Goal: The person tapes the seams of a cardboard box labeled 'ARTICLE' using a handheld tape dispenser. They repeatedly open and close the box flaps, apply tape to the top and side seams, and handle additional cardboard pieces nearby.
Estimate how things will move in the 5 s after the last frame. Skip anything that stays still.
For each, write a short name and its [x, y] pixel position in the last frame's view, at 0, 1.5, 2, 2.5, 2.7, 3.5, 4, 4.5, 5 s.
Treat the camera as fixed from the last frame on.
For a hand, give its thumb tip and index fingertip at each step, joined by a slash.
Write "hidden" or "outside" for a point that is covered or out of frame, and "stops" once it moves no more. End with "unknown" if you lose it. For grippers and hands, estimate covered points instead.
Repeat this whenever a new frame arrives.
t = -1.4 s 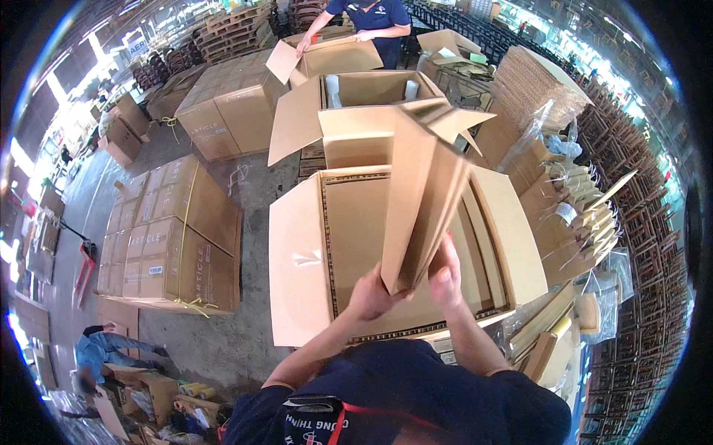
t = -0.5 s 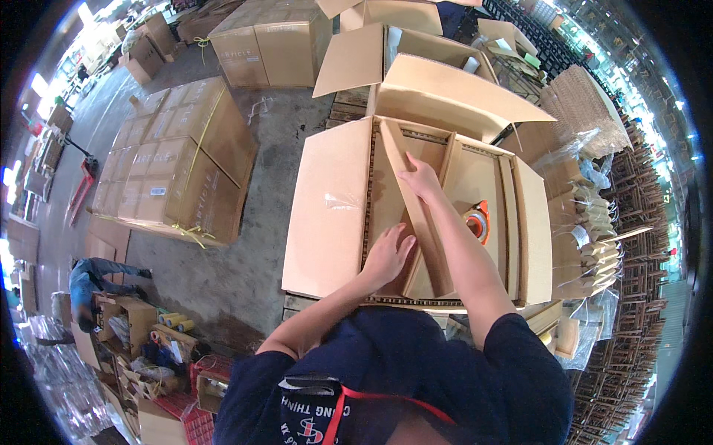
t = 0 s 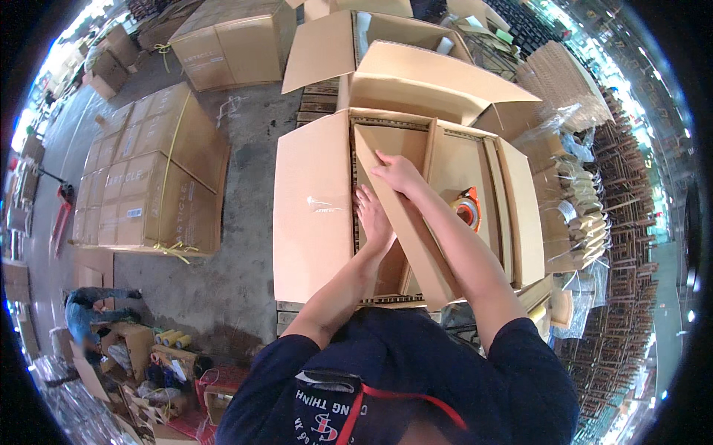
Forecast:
cardboard edge protector strip: [401, 217] [368, 191] [362, 199] [360, 190] [368, 175] stops
cardboard edge protector strip: [428, 172] [428, 172] [428, 172] [428, 172] [428, 172] [407, 131] [425, 117] stops
cardboard edge protector strip: [432, 172] [432, 172] [432, 172] [432, 172] [432, 172] [342, 211] [399, 242] [421, 243] [420, 246]
left hand: [392, 200]/[359, 181] [358, 255]/[347, 231] [357, 255]/[344, 230] [358, 253]/[344, 226] [355, 249]/[343, 224] [370, 204]/[345, 198] [409, 258]/[410, 219] [474, 244]/[458, 213] [446, 208]/[422, 198]
right hand: [372, 168]/[377, 151] [353, 135]/[362, 126] [355, 186]/[360, 170] [367, 199]/[367, 178] [406, 199]/[427, 185] [478, 163]/[470, 153] [524, 155]/[516, 137] [482, 251]/[468, 223] [485, 253]/[465, 228]

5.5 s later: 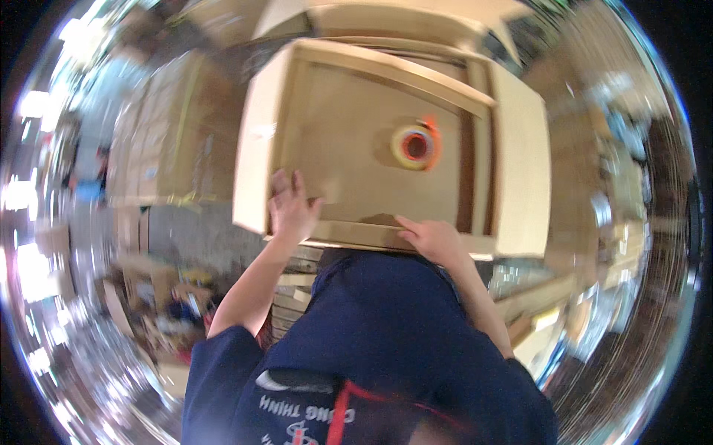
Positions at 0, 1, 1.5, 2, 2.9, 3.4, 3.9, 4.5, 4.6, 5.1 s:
cardboard edge protector strip: [399, 71] [399, 71] [399, 71] [399, 71] [379, 53] [397, 56] [391, 56] [402, 50] [392, 53] [407, 55]
cardboard edge protector strip: [373, 236] [380, 232] [384, 232] [374, 222] [386, 195] stops
left hand: [319, 200]/[295, 171] [306, 188]/[290, 158] [310, 188]/[293, 161] [309, 184]/[291, 157] [349, 43]/[351, 17] [364, 53]/[371, 35] [345, 42]/[360, 19] [355, 33]/[360, 19] [350, 33]/[358, 20] [345, 19]/[336, 20]
right hand: [403, 235]/[401, 222] [447, 218]/[456, 220] [456, 219]/[458, 206] [438, 199]/[448, 176] [439, 65]/[436, 49] [457, 59]/[456, 39] [457, 32]/[466, 15] [470, 25]/[476, 34] stops

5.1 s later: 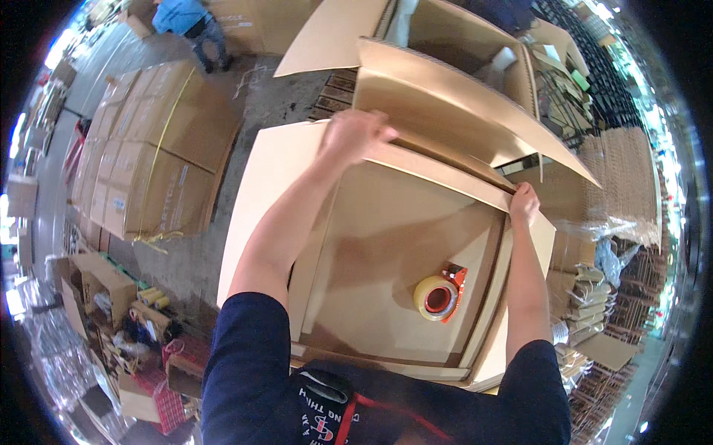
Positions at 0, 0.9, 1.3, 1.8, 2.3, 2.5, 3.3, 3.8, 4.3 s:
large ARTICLE cardboard box: [401, 256] [401, 256] [401, 256] [401, 256] [401, 256] [401, 256] [397, 243] [406, 237] [414, 226]
orange tape dispenser with tape roll: [439, 296] [439, 296] [439, 296] [439, 296] [439, 296] [439, 296] [439, 296] [485, 295] hidden
cardboard edge protector strip: [427, 169] [436, 129] stops
left hand: [378, 131]/[363, 120] [362, 101]/[342, 113] [347, 92]/[333, 101] [310, 96]/[308, 93] [324, 103]/[328, 106] [313, 107]/[318, 109] [159, 260]/[182, 267] [406, 258]/[402, 227] [409, 247]/[410, 218]
right hand: [521, 165]/[516, 168] [539, 160]/[555, 155] [507, 132]/[522, 124] [352, 104]/[357, 71] [344, 94]/[352, 90] [345, 55]/[358, 51] [473, 241]/[485, 238] [493, 302]/[509, 287] [528, 319]/[523, 304]

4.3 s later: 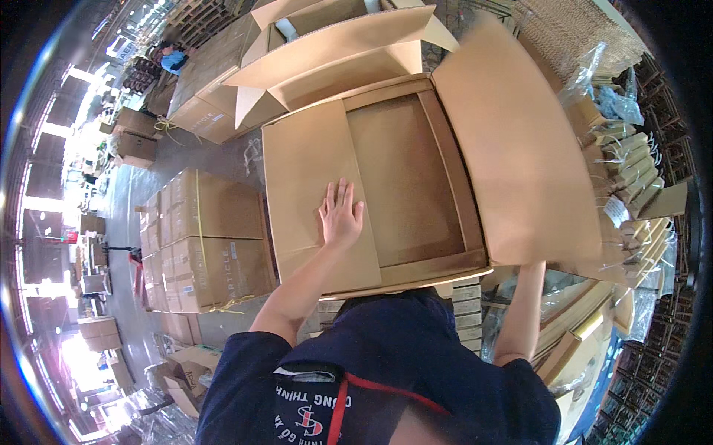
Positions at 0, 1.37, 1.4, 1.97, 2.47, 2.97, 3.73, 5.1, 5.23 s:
large ARTICLE cardboard box: [373, 189] [365, 200] [369, 201] [360, 184] [348, 181] [358, 182] [359, 166] stops
orange tape dispenser with tape roll: hidden hidden hidden [355, 218] [357, 270] [324, 205] [352, 116] [342, 140] [338, 115]
left hand: [359, 204]/[348, 184] [393, 241]/[407, 213] [392, 242]/[408, 216] [283, 113]/[285, 120] [234, 120]/[253, 112] [323, 177]/[314, 149] [314, 182]/[311, 170] [298, 84]/[324, 84] [275, 95]/[298, 85]
right hand: [543, 211]/[533, 200] [374, 341]/[379, 340] [376, 348]/[383, 347] [351, 220]/[374, 209] [349, 265]/[362, 242] [325, 208]/[333, 189] [357, 116]/[367, 99] [351, 114]/[343, 115] [340, 100]/[346, 99]

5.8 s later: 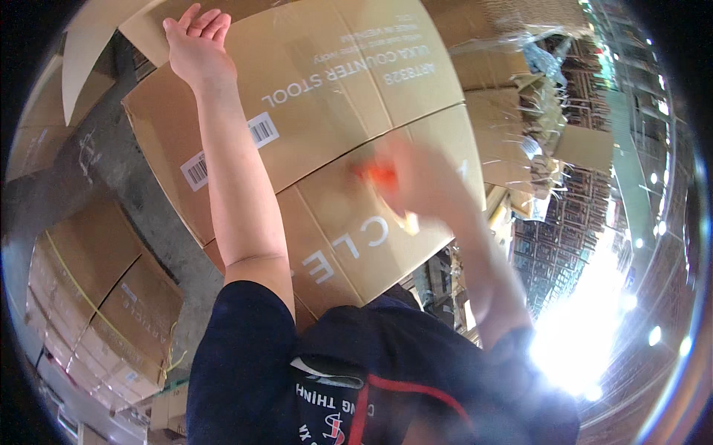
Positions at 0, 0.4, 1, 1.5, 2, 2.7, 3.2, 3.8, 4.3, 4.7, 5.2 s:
orange tape dispenser with tape roll: [388, 189] [419, 293] [133, 326] [269, 230] [466, 83] [437, 75] [488, 122] [455, 95] [455, 31] [428, 64] outside
left hand: [164, 28]/[200, 8] [313, 15]/[305, 18] [308, 187]/[273, 158] [306, 183]/[260, 149] [403, 99]/[387, 76] [459, 92]/[445, 89] [441, 12]/[426, 7] [447, 147]/[438, 149] [451, 62]/[437, 40] [409, 47]/[402, 47] [448, 107]/[436, 101]
right hand: [380, 176]/[382, 168] [417, 297]/[411, 291] [130, 321]/[130, 313] [309, 220]/[277, 199] [481, 89]/[471, 84] [432, 98]/[432, 98] [488, 152]/[483, 151] [460, 92]/[455, 94] [449, 34]/[448, 30] [431, 65]/[423, 57] outside

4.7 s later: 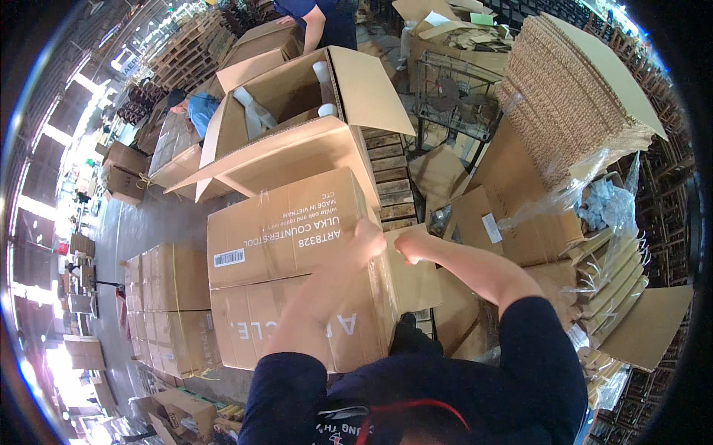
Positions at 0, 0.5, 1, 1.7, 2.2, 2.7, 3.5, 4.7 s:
orange tape dispenser with tape roll: [409, 257] [356, 166] [390, 293] [416, 406] [443, 378] [411, 250] [188, 293] [187, 322]
left hand: [378, 245]/[373, 245] [339, 310]/[340, 302] [346, 278]/[351, 266] [391, 369]/[392, 358] [352, 169]/[348, 169] [230, 298]/[212, 290] [238, 308]/[228, 290] [185, 336]/[188, 336]
right hand: [411, 258]/[406, 250] [342, 154]/[349, 151] [379, 276]/[385, 273] [410, 392]/[419, 390] [438, 367]/[445, 364] [417, 248]/[410, 225] [190, 294]/[194, 289] [176, 308]/[181, 315]

